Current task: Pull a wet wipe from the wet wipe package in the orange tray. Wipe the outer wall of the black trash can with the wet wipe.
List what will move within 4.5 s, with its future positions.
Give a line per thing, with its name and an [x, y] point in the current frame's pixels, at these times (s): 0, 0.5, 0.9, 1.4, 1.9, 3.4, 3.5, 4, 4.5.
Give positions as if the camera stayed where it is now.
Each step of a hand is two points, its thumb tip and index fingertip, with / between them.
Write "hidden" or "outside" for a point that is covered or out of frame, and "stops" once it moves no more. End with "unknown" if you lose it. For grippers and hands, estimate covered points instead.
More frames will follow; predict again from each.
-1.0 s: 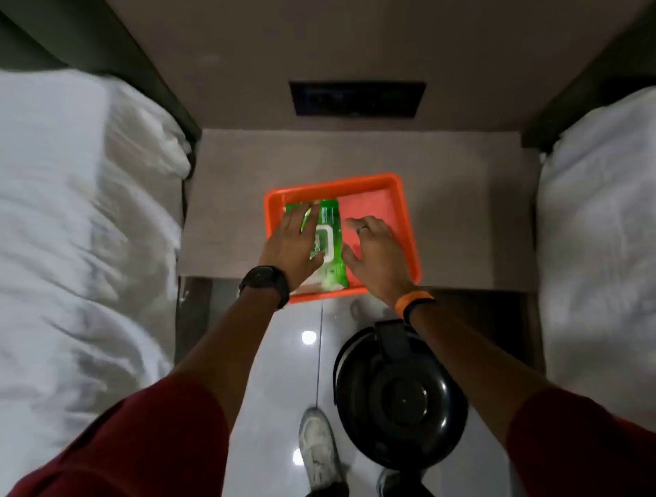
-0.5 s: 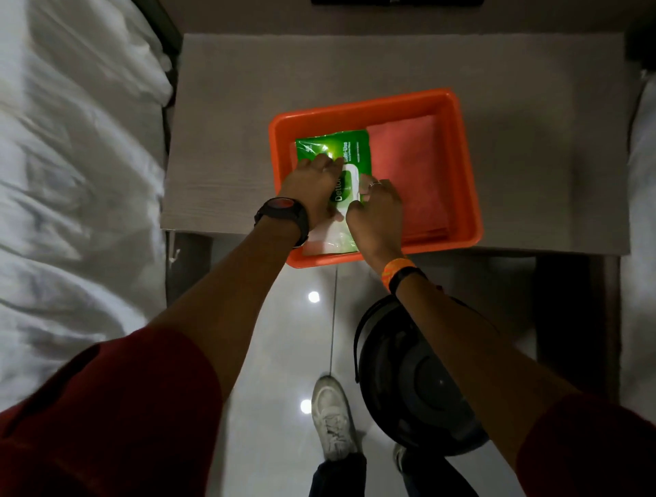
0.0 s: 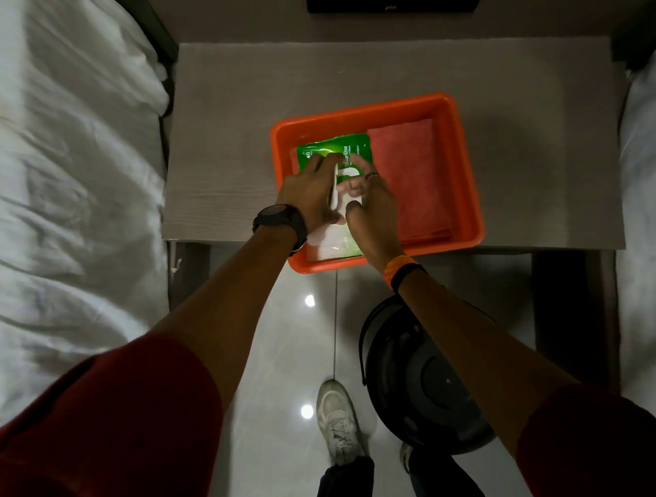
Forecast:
white wet wipe: hidden [345, 194] [387, 180] [461, 250] [506, 341] [476, 376] [473, 379] [423, 358] [432, 362]
black trash can: [433, 374] [433, 374] [433, 374] [433, 374] [433, 374] [420, 377] [419, 377] [400, 380] [404, 381]
left hand: [343, 218]/[337, 162] [339, 218]/[327, 163] [342, 224]/[351, 189] [438, 214]/[446, 226] [502, 339]/[504, 327] [475, 426]/[479, 396] [460, 427]/[462, 394] [416, 441]/[418, 402] [420, 449]/[425, 410]
right hand: [357, 215]/[348, 183] [338, 206]/[345, 182] [407, 180]/[403, 180] [486, 252]/[467, 243] [511, 342]/[511, 319] [490, 402]/[480, 371] [460, 408]/[450, 373] [421, 381]/[402, 364] [428, 390]/[411, 363]

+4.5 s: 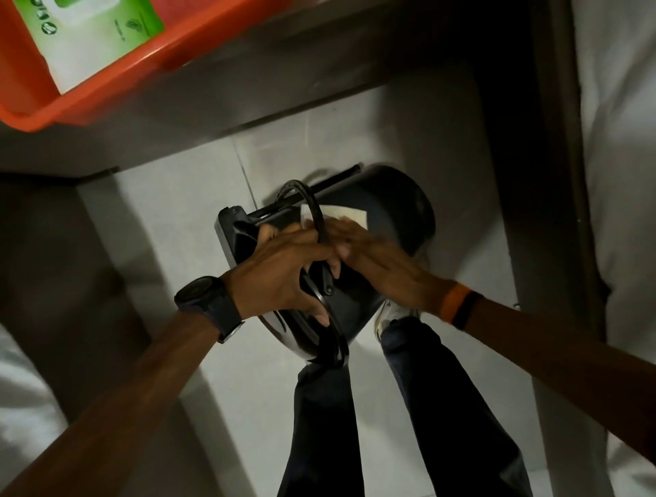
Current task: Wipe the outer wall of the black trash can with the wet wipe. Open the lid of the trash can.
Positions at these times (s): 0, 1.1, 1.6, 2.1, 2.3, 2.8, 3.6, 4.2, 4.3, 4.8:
white wet wipe: [336, 217] [389, 182] [356, 186] [369, 219] [397, 198] [410, 194] [408, 231] [419, 265] [422, 272] [431, 301]
black trash can: [328, 256] [332, 236] [334, 222] [332, 265] [319, 258] [315, 252] [320, 241] [326, 244] [331, 241] [323, 226]
left hand: [334, 323]/[336, 276] [317, 189]/[300, 159] [340, 160]/[322, 194] [291, 161]/[285, 195] [324, 169]/[317, 187] [324, 167]/[316, 190] [341, 142]/[331, 163] [393, 337]/[386, 254] [377, 335]/[393, 262] [365, 290]/[333, 227]
right hand: [336, 252]/[313, 229] [395, 204]/[376, 188] [388, 221]/[360, 197] [387, 262]/[370, 232] [407, 201]/[397, 188] [416, 207]/[415, 190] [399, 252]/[393, 246] [403, 292]/[399, 289] [405, 286]/[401, 285] [441, 301]/[440, 288]

